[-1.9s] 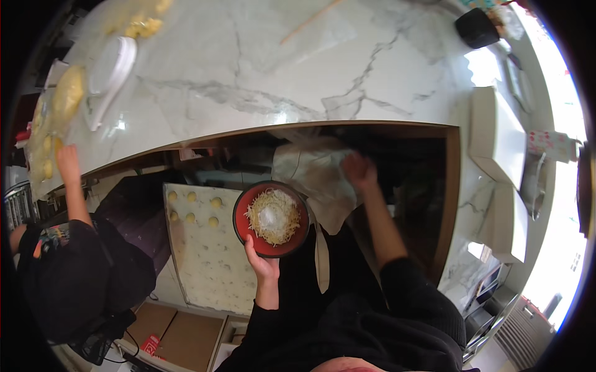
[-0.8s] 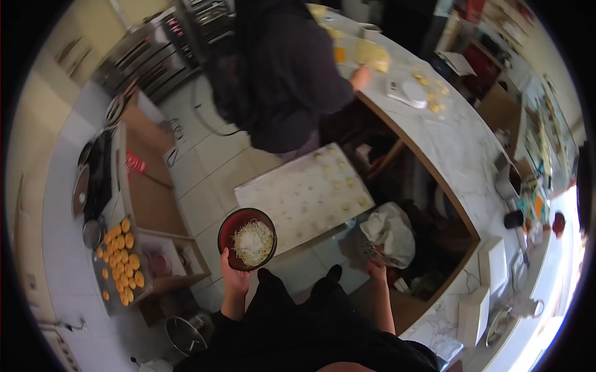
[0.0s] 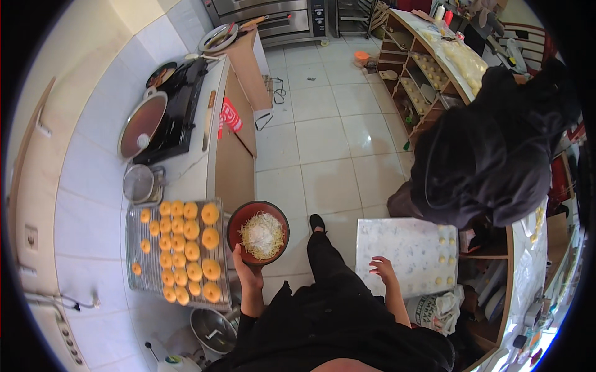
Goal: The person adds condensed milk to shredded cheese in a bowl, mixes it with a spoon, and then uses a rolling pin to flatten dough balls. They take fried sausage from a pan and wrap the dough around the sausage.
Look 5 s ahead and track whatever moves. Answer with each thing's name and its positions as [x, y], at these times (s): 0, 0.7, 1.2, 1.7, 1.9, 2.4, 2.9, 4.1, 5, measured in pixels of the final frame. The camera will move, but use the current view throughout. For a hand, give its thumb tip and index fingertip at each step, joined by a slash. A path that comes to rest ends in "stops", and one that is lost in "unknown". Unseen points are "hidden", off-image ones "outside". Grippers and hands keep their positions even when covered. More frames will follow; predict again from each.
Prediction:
red bowl of shredded cheese: [258, 232] [273, 78] [323, 23] [320, 8] [323, 3] outside outside outside outside
left hand: [235, 245]/[244, 235] [259, 77]/[264, 82] [311, 19]/[315, 23] [313, 3]/[314, 9] outside/[317, 3] outside outside outside outside
right hand: [371, 263]/[371, 259] [363, 121]/[363, 120] [393, 104]/[395, 105] [384, 62]/[380, 66] [376, 50]/[373, 54] [361, 37]/[361, 41] [382, 33]/[382, 36] [459, 22]/[459, 20] [467, 8]/[468, 7]

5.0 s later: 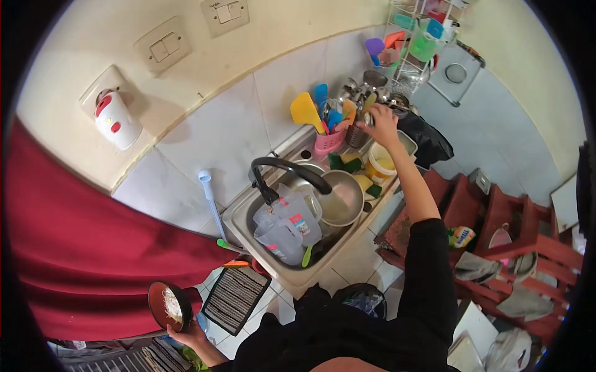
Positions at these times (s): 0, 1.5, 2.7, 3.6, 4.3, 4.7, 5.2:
red bowl of shredded cheese: [170, 307] [174, 312] outside outside outside outside hidden
metal spoon: hidden hidden hidden [190, 353] outside outside outside
left hand: [167, 324]/[170, 311] [171, 333]/[173, 320] outside outside outside outside unknown
right hand: [368, 125]/[370, 114] [385, 92]/[381, 91] [376, 141]/[367, 162] [191, 349]/[197, 350] outside outside outside

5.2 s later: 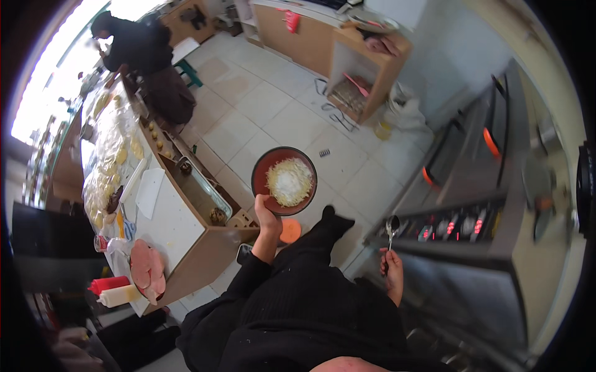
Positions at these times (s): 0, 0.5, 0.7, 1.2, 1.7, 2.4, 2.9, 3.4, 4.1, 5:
red bowl of shredded cheese: [284, 181] [200, 162] [175, 203] [164, 207] stops
metal spoon: [390, 240] [388, 126] [340, 88] [179, 137] [187, 225] [145, 231] [148, 221] [202, 248] [248, 232] [147, 257]
condensed milk can: [101, 244] [101, 244] [101, 244] [101, 244] [101, 244] [92, 222] [140, 196] [136, 209] [130, 206] [142, 206]
left hand: [264, 194]/[268, 185] [206, 186]/[208, 176] [183, 225]/[184, 219] [179, 232]/[182, 250] [180, 218]/[182, 217] [144, 221]/[146, 212] [145, 204]/[151, 215] [194, 230]/[202, 245] [239, 220]/[243, 228] [147, 245]/[153, 249]
right hand: [389, 251]/[382, 251] [390, 128]/[384, 129] [343, 90]/[338, 92] [192, 131]/[188, 136] [120, 216]/[107, 222] [100, 218]/[86, 227] [135, 188]/[132, 213] [145, 198]/[124, 219] [139, 197]/[115, 215] [150, 195]/[131, 212]

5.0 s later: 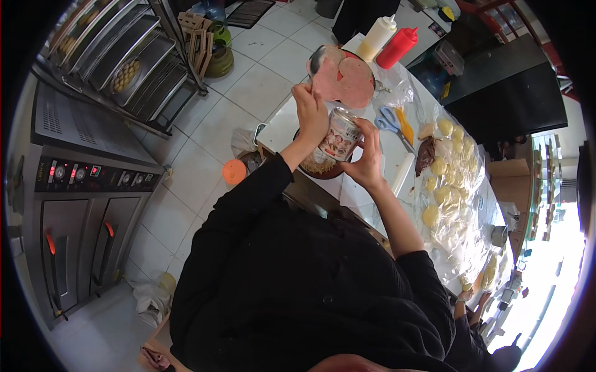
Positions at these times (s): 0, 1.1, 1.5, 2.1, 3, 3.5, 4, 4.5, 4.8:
metal spoon: [313, 76] [292, 74] [291, 71] [270, 84] [178, 159] [176, 158] [174, 165] [169, 170] [167, 172]
condensed milk can: [340, 136] [354, 131] [359, 133] [355, 138] [361, 132] [359, 134] [364, 136] stops
left hand: [319, 91]/[310, 90] [308, 89]/[305, 89] [310, 90]/[306, 88] [278, 92]/[276, 99] [192, 155]/[195, 160] [189, 155]/[192, 162] [186, 160]/[189, 167] [182, 164]/[182, 170] [180, 164]/[181, 172]
right hand: [343, 158]/[354, 121] [347, 150]/[367, 117] [350, 148]/[378, 118] [347, 155]/[373, 121] [351, 150]/[382, 113] [350, 153]/[380, 116] [354, 154]/[389, 118] [357, 151]/[391, 116] [357, 151]/[392, 116]

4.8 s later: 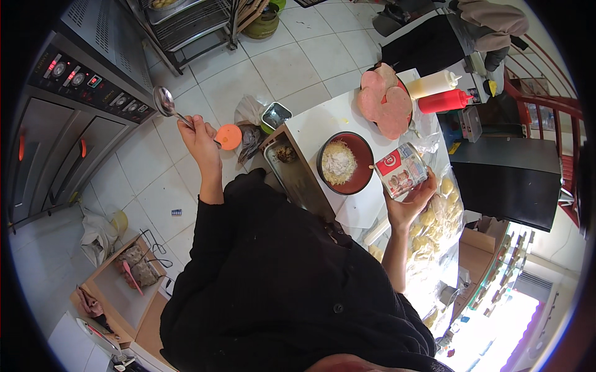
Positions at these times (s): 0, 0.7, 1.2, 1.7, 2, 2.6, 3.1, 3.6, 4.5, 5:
metal spoon: [180, 116] [175, 119] [176, 118] [245, 89] [372, 114] [383, 111] [383, 104] [389, 109] [406, 109] [409, 110]
condensed milk can: [400, 170] [395, 170] [395, 167] [383, 168] [374, 153] [383, 137] [372, 130] [381, 129] [396, 131] [398, 131]
left hand: [198, 114]/[195, 122] [191, 116]/[190, 124] [196, 116]/[192, 123] [270, 110]/[267, 101] [373, 145]/[375, 133] [379, 144]/[377, 129] [373, 136]/[372, 120] [381, 135]/[380, 121] [395, 137]/[393, 116] [397, 135]/[398, 117]
right hand: [383, 181]/[428, 167] [380, 181]/[424, 166] [379, 178]/[420, 164] [372, 178]/[410, 157] [375, 175]/[400, 139] [370, 164]/[380, 138] [359, 148]/[375, 133] [367, 149]/[384, 130] [380, 154]/[396, 134] [382, 154]/[399, 134]

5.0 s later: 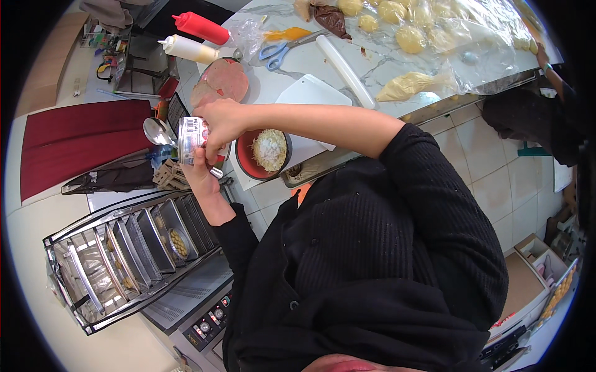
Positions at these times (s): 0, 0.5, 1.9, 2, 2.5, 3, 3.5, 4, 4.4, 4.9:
metal spoon: [175, 143] [176, 144] [225, 123] [226, 127] [236, 153] [236, 150] stops
condensed milk can: [197, 141] [199, 141] [252, 129] [255, 130] [278, 131] [276, 134] [279, 131] stops
left hand: [197, 149]/[194, 133] [197, 148]/[195, 134] [271, 142]/[236, 126] [272, 142]/[237, 128] [256, 153]/[247, 155] [258, 154]/[248, 145] stops
right hand: [215, 159]/[206, 129] [216, 159]/[206, 131] [258, 156]/[242, 111] [260, 151]/[248, 109] [284, 150]/[267, 107] [284, 153]/[264, 110] [286, 147]/[269, 104] [287, 145]/[269, 102] stops

